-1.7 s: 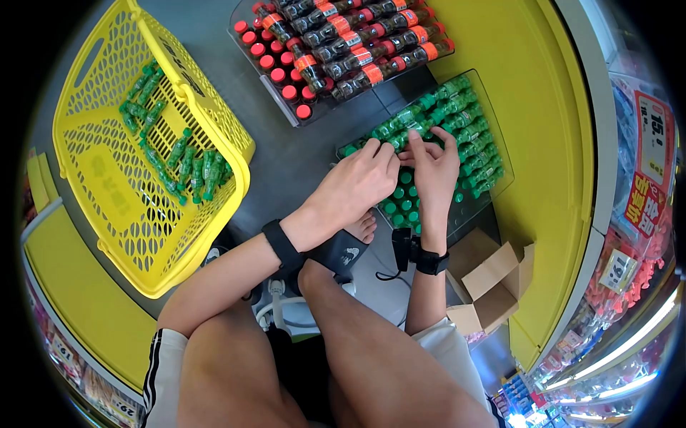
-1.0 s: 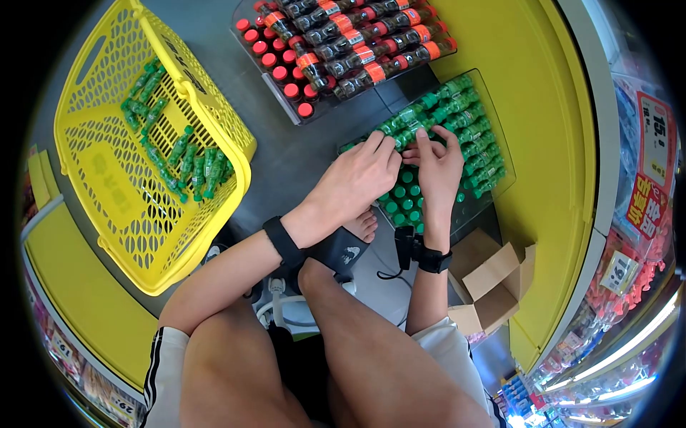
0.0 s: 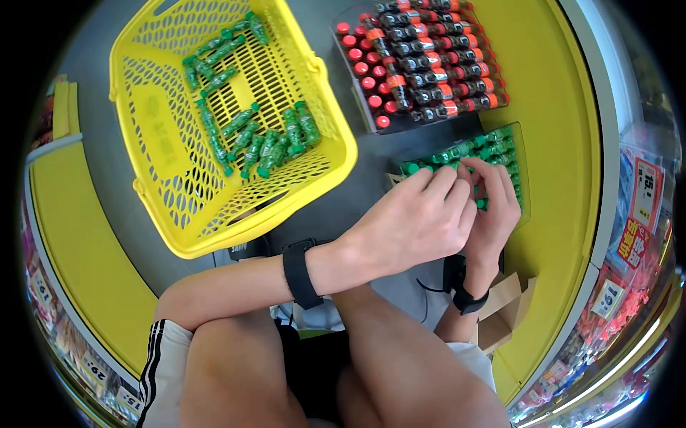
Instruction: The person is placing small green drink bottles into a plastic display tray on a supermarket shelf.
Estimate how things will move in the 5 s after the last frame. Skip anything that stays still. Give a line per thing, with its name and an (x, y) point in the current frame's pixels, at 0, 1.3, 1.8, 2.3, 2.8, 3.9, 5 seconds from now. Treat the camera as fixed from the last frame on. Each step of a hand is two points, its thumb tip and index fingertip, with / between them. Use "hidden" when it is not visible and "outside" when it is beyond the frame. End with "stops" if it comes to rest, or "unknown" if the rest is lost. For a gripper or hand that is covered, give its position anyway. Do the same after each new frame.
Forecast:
small green drink bottle: (219, 81) (219, 81) (219, 81) (224, 81) (244, 86) (261, 97) (254, 118)
left hand: (439, 207)/(443, 201) (202, 109)/(200, 105) (220, 95)/(220, 89) (217, 112)/(223, 98) (236, 115)/(241, 99) (237, 101)/(242, 91) (219, 133)/(226, 110)
right hand: (462, 170)/(467, 161) (204, 65)/(202, 66) (244, 74)/(241, 73) (254, 80)/(239, 80) (265, 89)/(248, 93) (278, 96)/(277, 83) (289, 117)/(288, 100)

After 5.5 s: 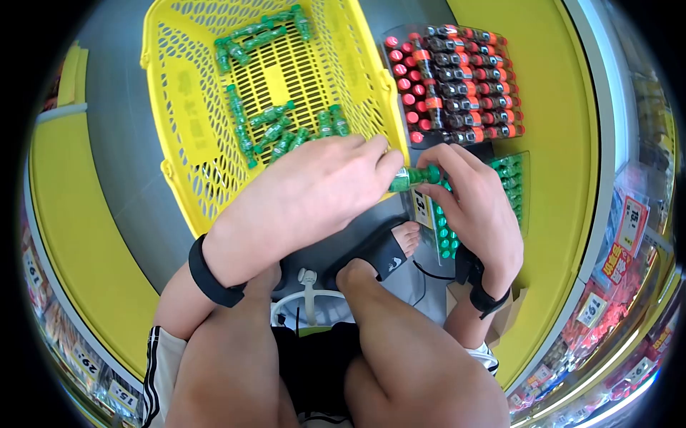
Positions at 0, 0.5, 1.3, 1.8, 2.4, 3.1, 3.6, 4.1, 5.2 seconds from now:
small green drink bottle: (403, 179) (447, 192) (478, 203) (483, 196) (482, 195) (482, 196) (482, 196) (480, 196) hidden
left hand: (364, 188)/(372, 168) (446, 229)/(463, 211) (446, 216)/(464, 208) (442, 216)/(466, 204) (443, 216)/(469, 202) (443, 218)/(469, 203) (444, 218)/(470, 203) (437, 223)/(467, 211) (444, 228)/(470, 215)
right hand: (427, 188)/(431, 167) (474, 226)/(478, 213) (485, 203)/(487, 192) (494, 192)/(500, 181) (496, 187)/(501, 182) (497, 175)/(500, 177) (496, 173)/(498, 177) (493, 185)/(497, 190) (489, 195)/(495, 196)

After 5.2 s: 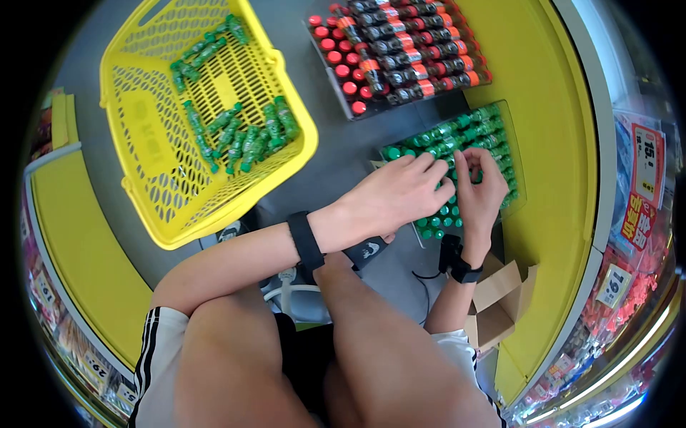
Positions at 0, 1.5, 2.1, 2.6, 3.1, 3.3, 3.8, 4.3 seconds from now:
small green drink bottle: (223, 120) hidden (247, 116) (248, 101) (252, 92) (240, 97) (318, 100) (444, 157)
left hand: (410, 203)/(436, 183) (213, 112)/(221, 102) (219, 136)/(224, 129) (217, 129)/(226, 121) (213, 122)/(225, 112) (197, 122)/(212, 108) (257, 107)/(298, 74) (406, 184)/(424, 180)
right hand: (461, 158)/(469, 158) (248, 102)/(251, 97) (262, 116)/(254, 113) (262, 103)/(262, 99) (274, 103)/(262, 99) (270, 114)/(252, 111) (353, 128)/(336, 123) (468, 171)/(469, 153)

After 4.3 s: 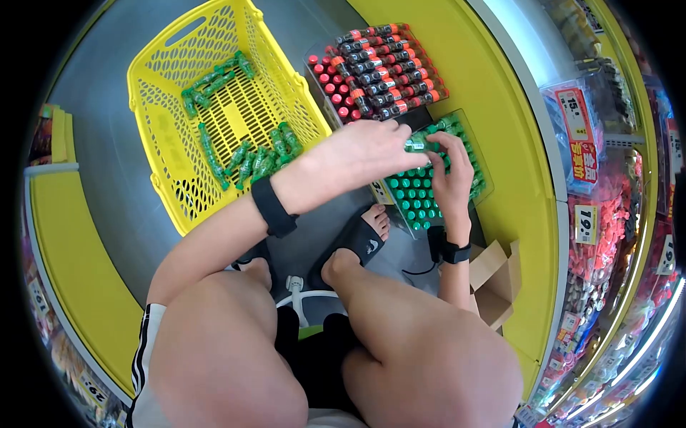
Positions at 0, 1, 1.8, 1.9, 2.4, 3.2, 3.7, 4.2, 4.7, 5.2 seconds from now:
small green drink bottle: (417, 143) (435, 174) (430, 174) (430, 174) (429, 173) (427, 167) hidden hidden hidden hidden
left hand: (394, 162)/(406, 157) (397, 204)/(422, 188) (388, 210)/(410, 186) (386, 212)/(409, 186) (386, 215)/(407, 187) (390, 209)/(404, 188) (357, 134)/(339, 127) (242, 105)/(233, 104) (222, 108)/(222, 104) (218, 111)/(212, 95)
right hand: (436, 154)/(434, 137) (432, 173)/(443, 168) (435, 162)/(450, 165) (434, 162)/(452, 165) (434, 161)/(452, 163) (436, 164)/(441, 162) (368, 140)/(369, 135) (250, 114)/(251, 108) (237, 98)/(236, 89) (236, 95)/(233, 89)

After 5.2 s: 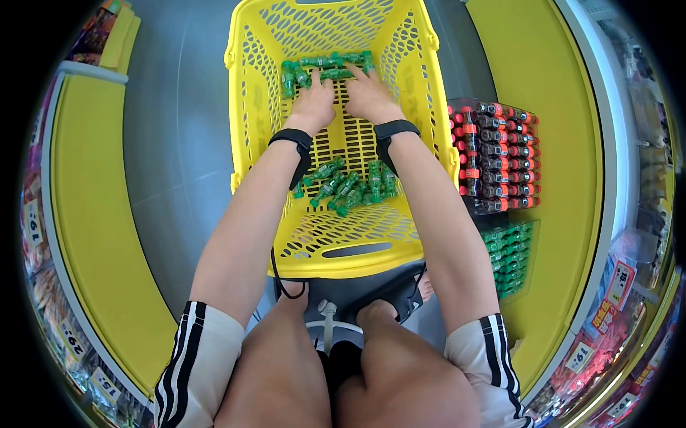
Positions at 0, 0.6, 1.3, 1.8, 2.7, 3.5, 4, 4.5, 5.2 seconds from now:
small green drink bottle: (334, 74) (336, 88) (354, 115) (372, 152) (424, 222) (505, 279) (502, 291) (492, 285) (495, 280)
left hand: (323, 106)/(323, 83) (318, 109)/(325, 100) (330, 135)/(337, 132) (344, 169)/(346, 165) (383, 225)/(415, 202) (474, 273)/(498, 257) (461, 295)/(495, 284) (449, 291)/(477, 290) (451, 287)/(488, 280)
right hand: (352, 101)/(349, 90) (352, 106)/(351, 102) (368, 142)/(365, 133) (388, 174)/(399, 169) (425, 239)/(436, 233) (492, 282)/(506, 270) (500, 295)/(505, 286) (496, 281)/(502, 278) (494, 276)/(502, 275)

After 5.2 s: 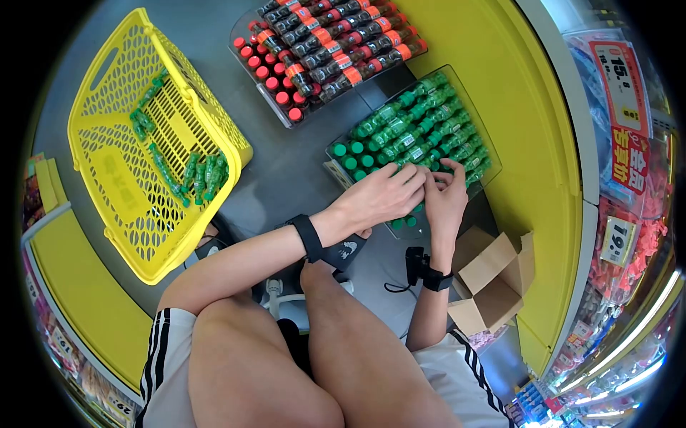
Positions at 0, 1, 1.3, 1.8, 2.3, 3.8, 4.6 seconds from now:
left hand: (373, 207)/(413, 176) (399, 185)/(418, 163) (405, 181)/(416, 168) (407, 179)/(414, 168) (406, 180)/(420, 165) (208, 172)/(202, 154) (147, 167)/(144, 151)
right hand: (424, 166)/(441, 160) (429, 157)/(437, 160) (427, 158)/(433, 164) (429, 155)/(432, 163) (428, 156)/(436, 160) (235, 157)/(220, 146) (144, 149)/(138, 142)

